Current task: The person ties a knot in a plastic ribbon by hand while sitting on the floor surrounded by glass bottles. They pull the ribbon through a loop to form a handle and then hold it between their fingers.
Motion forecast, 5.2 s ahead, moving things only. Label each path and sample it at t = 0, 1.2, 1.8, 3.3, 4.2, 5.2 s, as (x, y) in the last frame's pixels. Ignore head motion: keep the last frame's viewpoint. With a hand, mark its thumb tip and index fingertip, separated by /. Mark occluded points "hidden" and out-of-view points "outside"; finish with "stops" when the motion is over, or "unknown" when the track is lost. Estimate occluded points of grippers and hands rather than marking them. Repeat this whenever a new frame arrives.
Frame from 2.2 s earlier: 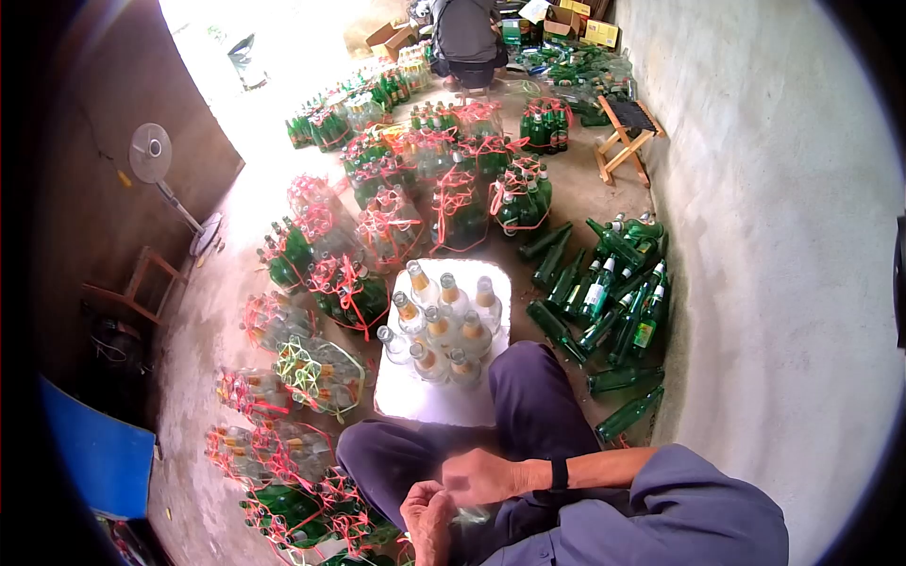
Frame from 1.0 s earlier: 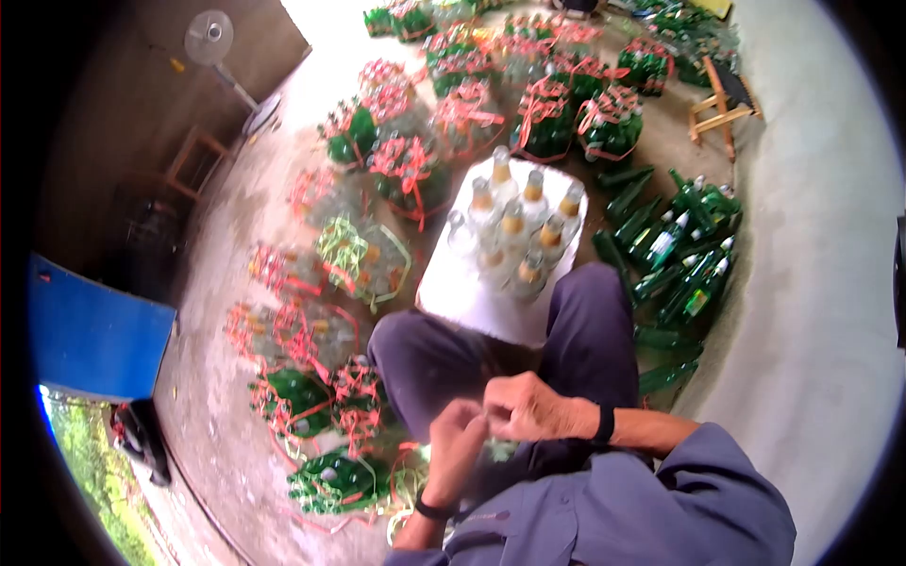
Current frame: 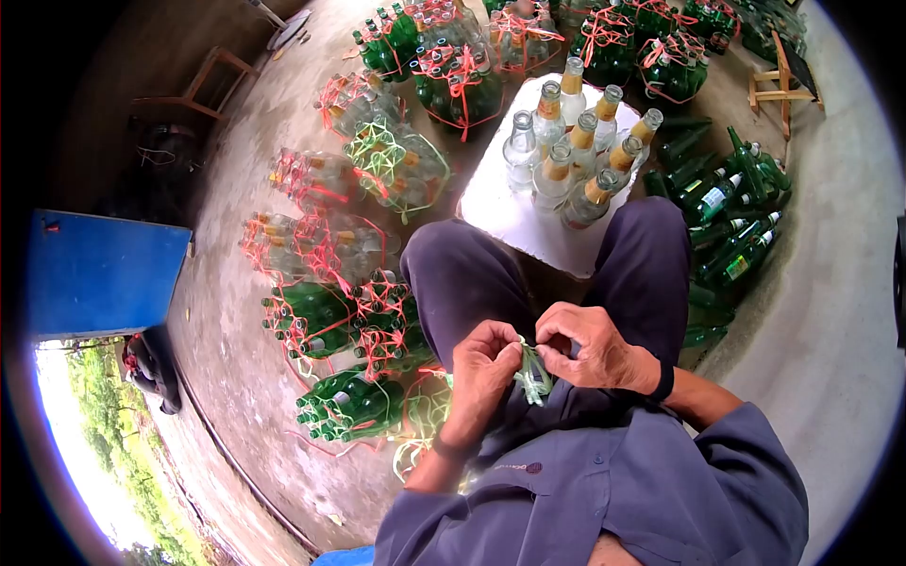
light green plastic ribbon: (529, 365) (536, 379) (531, 384) (528, 381) (527, 385) (527, 407)
left hand: (519, 340)/(519, 337) (527, 351)/(528, 341) (522, 358)/(523, 354) (520, 358)/(522, 352) (517, 358)/(521, 353) (521, 382)/(520, 380)
right hand: (542, 346)/(547, 337) (539, 350)/(545, 344) (537, 360)/(537, 353) (533, 361)/(541, 353) (534, 364)/(539, 355) (532, 383)/(536, 377)

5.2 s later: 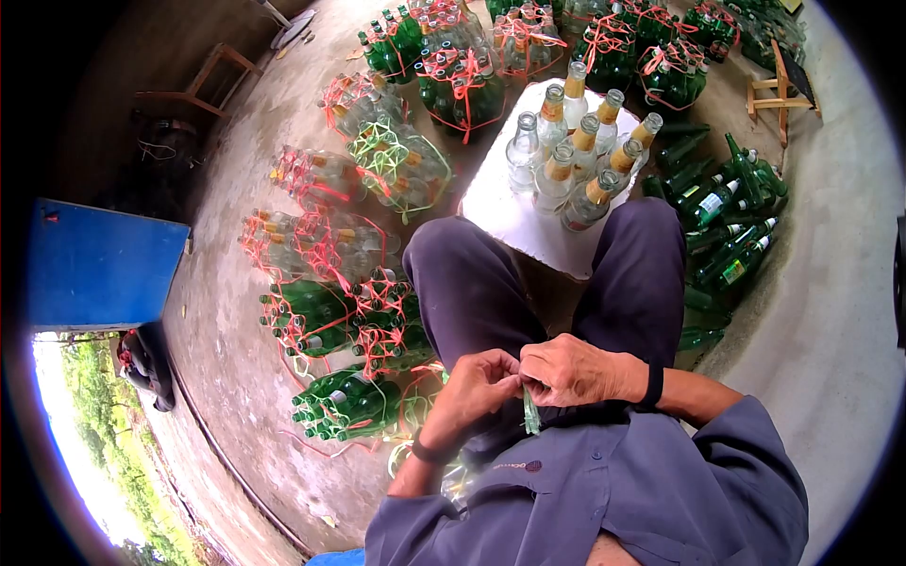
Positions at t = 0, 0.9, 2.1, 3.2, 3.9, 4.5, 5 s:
light green plastic ribbon: (528, 402) (486, 369) (475, 343) (485, 353) (486, 359) (484, 356) (487, 344)
left hand: (522, 377)/(521, 376) (478, 339)/(474, 336) (466, 316)/(466, 314) (476, 330)/(472, 319) (478, 331)/(477, 328) (478, 328)/(479, 327) (477, 321)/(477, 319)
right hand: (533, 378)/(538, 372) (489, 347)/(492, 340) (488, 318)/(482, 311) (489, 323)/(489, 315) (491, 330)/(491, 322) (488, 327)/(492, 321) (489, 317)/(490, 314)

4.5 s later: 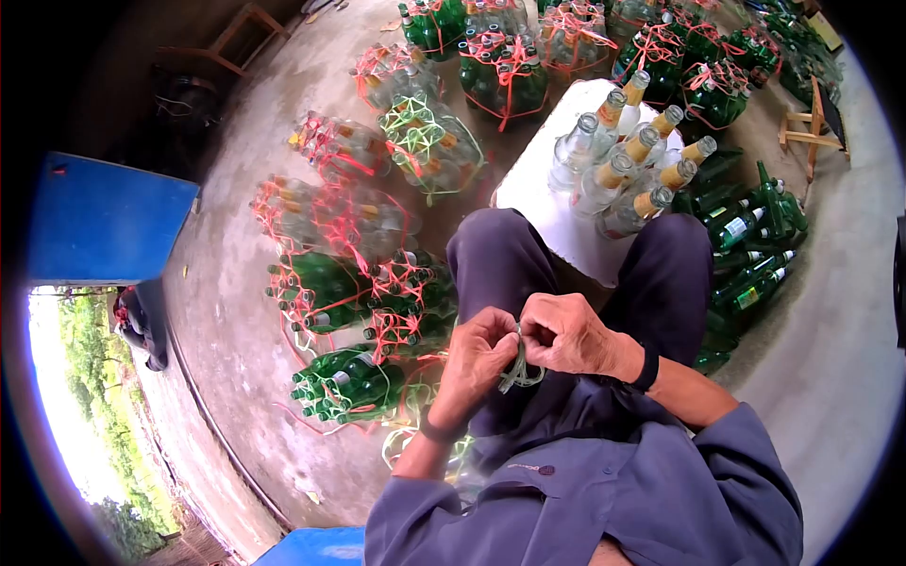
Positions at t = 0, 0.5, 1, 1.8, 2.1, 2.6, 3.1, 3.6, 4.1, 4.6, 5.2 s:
light green plastic ribbon: (520, 362) (524, 351) (522, 355) (524, 360) (525, 365) (518, 355) (519, 372) (521, 375) (524, 377) (521, 378) (521, 384)
left hand: (516, 333)/(516, 331) (517, 326)/(516, 323) (517, 326)/(516, 323) (517, 327)/(516, 324) (518, 329)/(519, 327) (508, 336)/(508, 332) (513, 346)/(513, 337) stops
right hand: (526, 333)/(534, 328) (530, 323)/(530, 320) (528, 332)/(531, 322) (528, 336)/(534, 329) (529, 330)/(538, 326) (529, 337)/(534, 333) (527, 343)/(532, 337) (526, 346)/(531, 341) stops

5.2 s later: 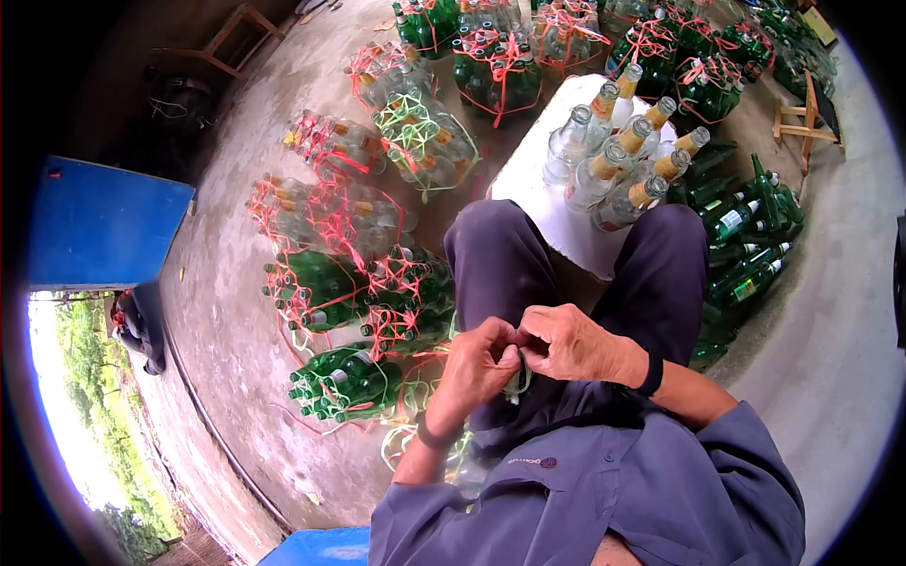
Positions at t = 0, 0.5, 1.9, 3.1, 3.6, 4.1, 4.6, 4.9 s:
light green plastic ribbon: (520, 375) (522, 369) (522, 360) (514, 359) (511, 368) (503, 366) (486, 346) (485, 345)
left hand: (510, 341)/(513, 336) (511, 342)/(514, 338) (515, 336)/(514, 333) (516, 357)/(507, 339) (509, 363)/(505, 341) (501, 360)/(496, 340) (471, 343)/(459, 336) (502, 364)/(490, 364)
right hand: (524, 344)/(532, 336) (524, 342)/(534, 334) (531, 332)/(535, 327) (514, 344)/(515, 335) (516, 346)/(511, 333) (515, 352)/(509, 341) (510, 345)/(516, 339) (511, 341)/(519, 336)

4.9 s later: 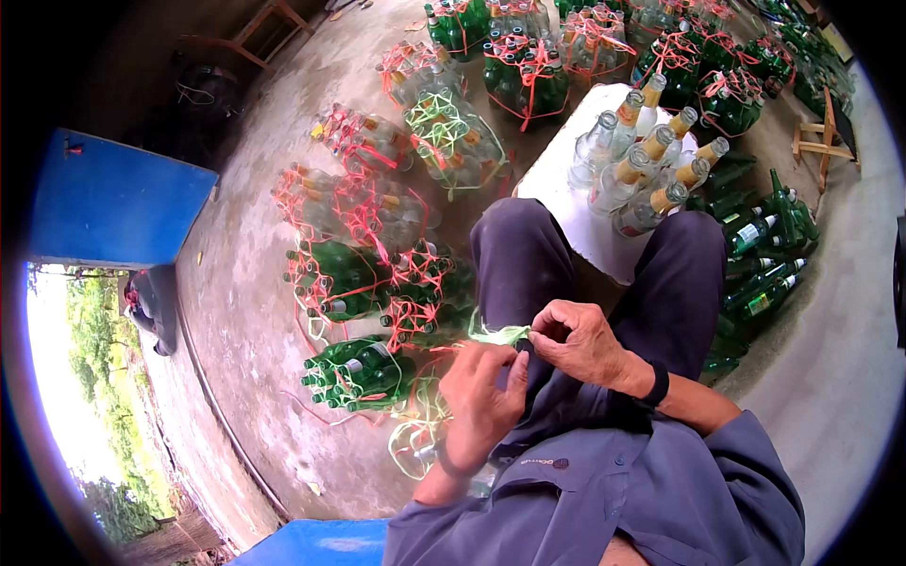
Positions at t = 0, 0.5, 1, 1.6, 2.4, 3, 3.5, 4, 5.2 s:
light green plastic ribbon: (507, 335) (508, 329) (513, 324) (511, 322) (518, 330) (519, 329) (519, 328) (520, 328) (526, 331)
left hand: (523, 353)/(512, 352) (519, 348)/(512, 339) (518, 341)/(511, 332) (521, 344)/(522, 334) (514, 343)/(509, 334) (518, 345)/(517, 340) (515, 340)/(514, 338) (519, 340)/(516, 334) (519, 347)/(519, 344)

